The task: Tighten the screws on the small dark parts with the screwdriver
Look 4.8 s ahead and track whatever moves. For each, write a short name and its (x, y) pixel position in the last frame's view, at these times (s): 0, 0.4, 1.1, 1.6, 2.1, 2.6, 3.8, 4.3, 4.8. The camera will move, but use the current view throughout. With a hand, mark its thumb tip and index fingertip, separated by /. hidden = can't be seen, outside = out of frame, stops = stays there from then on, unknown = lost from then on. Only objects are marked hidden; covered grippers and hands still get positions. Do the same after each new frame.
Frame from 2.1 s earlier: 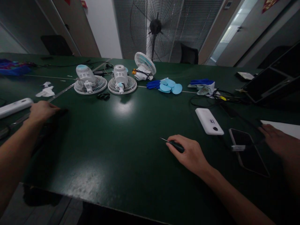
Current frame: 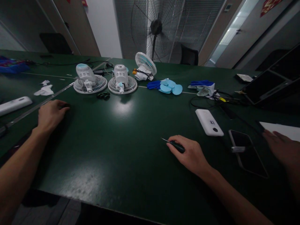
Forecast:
small dark part: (76, 107) (81, 107) stops

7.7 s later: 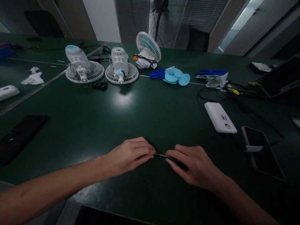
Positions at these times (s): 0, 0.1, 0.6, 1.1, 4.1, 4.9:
dark-handled screwdriver: (174, 161) (174, 161) (171, 158) (170, 158) (229, 224) (178, 138)
small dark part: (153, 154) (153, 154) (148, 153) (148, 153) (61, 96) (60, 98)
left hand: (151, 159)/(157, 157) (151, 159)/(157, 157) (153, 157)/(155, 156) (152, 157)/(155, 156) (64, 101)/(59, 95) (54, 103)/(54, 99)
right hand: (171, 161)/(166, 156) (170, 161)/(166, 156) (169, 160)/(165, 157) (167, 159)/(164, 156) (196, 192)/(177, 171) (175, 139)/(173, 134)

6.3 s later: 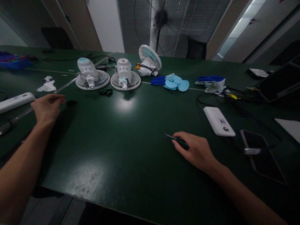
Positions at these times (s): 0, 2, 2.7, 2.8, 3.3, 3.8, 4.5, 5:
dark-handled screwdriver: (179, 141) (179, 141) (179, 142) (179, 142) (178, 142) (179, 142) (181, 140) (180, 150)
small dark part: (71, 103) hidden (72, 103) (72, 103) (72, 102) (72, 103) (80, 105) (153, 154)
right hand: (176, 143)/(173, 137) (176, 143)/(173, 138) (176, 143)/(173, 137) (176, 143)/(173, 137) (176, 143)/(174, 138) (176, 143)/(173, 138) (177, 142)/(175, 136) (176, 152)/(172, 146)

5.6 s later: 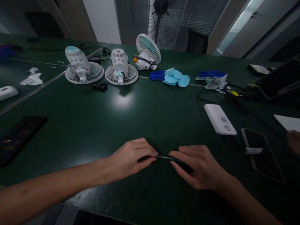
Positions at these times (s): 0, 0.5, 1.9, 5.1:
dark-handled screwdriver: (177, 162) (176, 161) (181, 152) (185, 139)
small dark part: (151, 157) (151, 158) (150, 154) (54, 97)
left hand: (154, 161)/(160, 158) (155, 161)/(160, 159) (152, 157)/(156, 155) (54, 97)/(53, 96)
right hand: (175, 163)/(169, 157) (174, 163)/(168, 157) (177, 154)/(172, 148) (181, 140)/(178, 134)

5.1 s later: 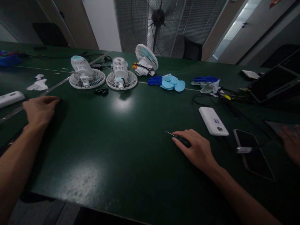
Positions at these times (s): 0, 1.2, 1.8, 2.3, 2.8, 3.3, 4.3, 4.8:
small dark part: (59, 101) hidden hidden hidden hidden hidden (67, 101) (66, 102)

